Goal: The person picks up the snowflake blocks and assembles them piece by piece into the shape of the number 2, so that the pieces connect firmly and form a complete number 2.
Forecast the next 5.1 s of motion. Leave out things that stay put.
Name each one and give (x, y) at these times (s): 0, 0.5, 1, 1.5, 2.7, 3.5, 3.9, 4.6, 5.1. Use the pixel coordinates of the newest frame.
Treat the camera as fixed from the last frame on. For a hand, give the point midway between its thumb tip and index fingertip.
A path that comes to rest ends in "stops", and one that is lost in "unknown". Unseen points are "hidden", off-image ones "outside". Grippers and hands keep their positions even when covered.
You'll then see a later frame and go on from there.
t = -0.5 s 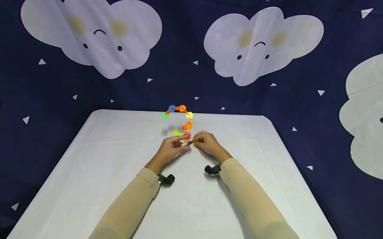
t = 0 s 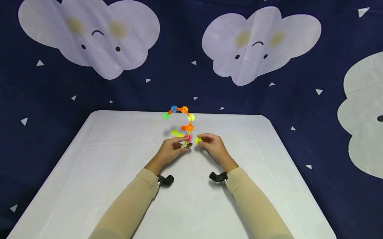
multicolored snowflake block chain: (190, 127) (191, 129) (192, 130) (193, 132) (183, 124) (183, 124) (186, 126) (190, 129) (193, 132)
yellow-green snowflake block: (198, 140) (196, 143) (194, 145) (194, 146) (188, 137) (189, 138) (191, 139) (192, 143) (193, 146)
white snowflake block: hidden hidden hidden hidden hidden (194, 137) (197, 137) (196, 142) (197, 146)
right hand: (198, 140) (196, 143) (196, 145) (195, 146) (189, 135) (193, 138) (198, 138) (197, 142) (199, 146)

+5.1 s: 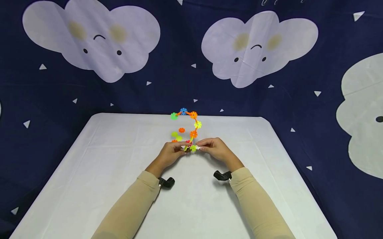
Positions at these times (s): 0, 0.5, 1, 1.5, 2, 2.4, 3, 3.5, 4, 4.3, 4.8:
multicolored snowflake block chain: (193, 134) (194, 134) (178, 123) (178, 123) (178, 123) (188, 129) (191, 132) stops
yellow-green snowflake block: (193, 148) (194, 148) (185, 136) (185, 136) (185, 136) (191, 142) (192, 145) stops
white snowflake block: (197, 147) (198, 148) (188, 133) (190, 132) (189, 133) (196, 140) (198, 143) stops
orange snowflake block: (181, 130) (181, 130) (181, 130) (186, 135) (191, 140) (206, 139) (204, 141) (203, 140) (202, 141) stops
left hand: (188, 149) (189, 148) (180, 138) (180, 138) (181, 139) (186, 144) (188, 146) stops
right hand: (199, 148) (199, 148) (195, 134) (181, 132) (188, 142) (207, 139) (206, 139) (206, 139) (205, 140) stops

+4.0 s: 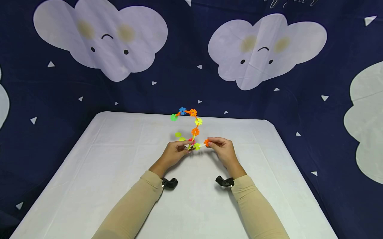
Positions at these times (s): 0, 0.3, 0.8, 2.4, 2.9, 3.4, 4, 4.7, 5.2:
multicolored snowflake block chain: (196, 132) (196, 133) (195, 133) (184, 124) (186, 125) (188, 127) (192, 130) (195, 134) (196, 134)
yellow-green snowflake block: (197, 147) (197, 147) (195, 148) (190, 138) (191, 139) (193, 141) (194, 145) stops
white snowflake block: (202, 145) (202, 146) (201, 146) (195, 135) (196, 137) (198, 138) (199, 142) (199, 145) (199, 146)
orange snowflake block: (207, 143) (207, 144) (205, 145) (199, 133) (200, 133) (202, 136) (204, 140) (204, 143) (204, 145)
yellow-green snowflake block: (178, 135) (178, 135) (178, 135) (178, 135) (192, 137) (207, 138) (210, 138) (209, 142) (208, 144)
left hand: (191, 147) (192, 147) (191, 148) (184, 141) (186, 142) (188, 143) (189, 146) (190, 147) (190, 149)
right hand: (209, 142) (208, 142) (207, 143) (178, 137) (185, 144) (206, 139) (210, 137) (210, 142) (209, 144)

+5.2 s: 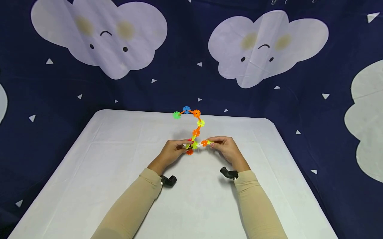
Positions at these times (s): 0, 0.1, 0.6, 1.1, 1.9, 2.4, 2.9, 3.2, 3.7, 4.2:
multicolored snowflake block chain: (196, 133) (196, 133) (197, 134) (197, 133) (185, 122) (190, 125) (194, 128) (195, 130) stops
yellow-green snowflake block: (194, 145) (194, 146) (195, 146) (195, 145) (190, 136) (193, 139) (196, 142) stops
white snowflake block: (199, 145) (199, 145) (200, 145) (201, 144) (194, 134) (198, 137) (201, 140) (200, 141) stops
orange snowflake block: (205, 143) (205, 144) (205, 143) (206, 143) (198, 130) (202, 134) (205, 138) (206, 139) stops
yellow-green snowflake block: (209, 142) (209, 142) (209, 143) (210, 141) (203, 127) (207, 132) (211, 136) (211, 137) stops
yellow-green snowflake block: hidden hidden hidden hidden (194, 146) (212, 142) (217, 135) (216, 136) stops
left hand: (191, 147) (191, 147) (191, 148) (191, 147) (185, 139) (188, 141) (191, 144) stops
right hand: (210, 142) (210, 143) (210, 143) (210, 141) (194, 146) (213, 141) (218, 134) stops

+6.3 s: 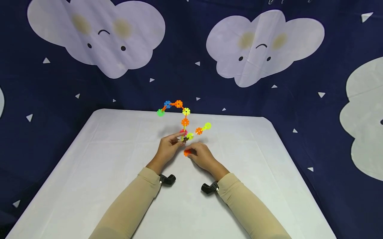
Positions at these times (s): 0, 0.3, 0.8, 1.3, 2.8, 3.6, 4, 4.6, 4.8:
multicolored snowflake block chain: (185, 122) (185, 122) (187, 124) (190, 126) (194, 131) (195, 132) (195, 131) (193, 133) (194, 136)
yellow-green snowflake block: (190, 136) (190, 137) (191, 138) (192, 140) (194, 144) (193, 145) (192, 145) (191, 149) (191, 150)
white snowflake block: (194, 133) (195, 134) (195, 136) (197, 138) (199, 143) (198, 145) (198, 145) (196, 149) (195, 150)
orange snowflake block: (199, 131) (199, 132) (200, 133) (202, 136) (204, 141) (203, 143) (203, 145) (201, 148) (201, 150)
yellow-green snowflake block: (203, 128) (204, 129) (205, 131) (207, 134) (209, 140) (209, 143) (208, 145) (206, 148) (206, 150)
yellow-green snowflake block: (208, 125) (208, 126) (209, 129) (212, 132) (214, 139) (213, 141) (213, 143) (211, 148) (210, 150)
orange snowflake block: (187, 153) (186, 169) (215, 138) (218, 131) (219, 138) (218, 141) (217, 143) (216, 148) (216, 151)
left hand: (185, 138) (184, 139) (186, 140) (187, 142) (190, 145) (189, 146) (188, 146) (186, 148) (186, 149)
right hand: (186, 154) (185, 170) (215, 138) (219, 131) (218, 138) (217, 141) (217, 144) (216, 148) (216, 151)

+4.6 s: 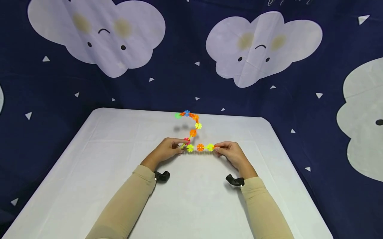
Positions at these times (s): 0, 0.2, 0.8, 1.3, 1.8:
multicolored snowflake block chain: (193, 133) (193, 135) (194, 141) stops

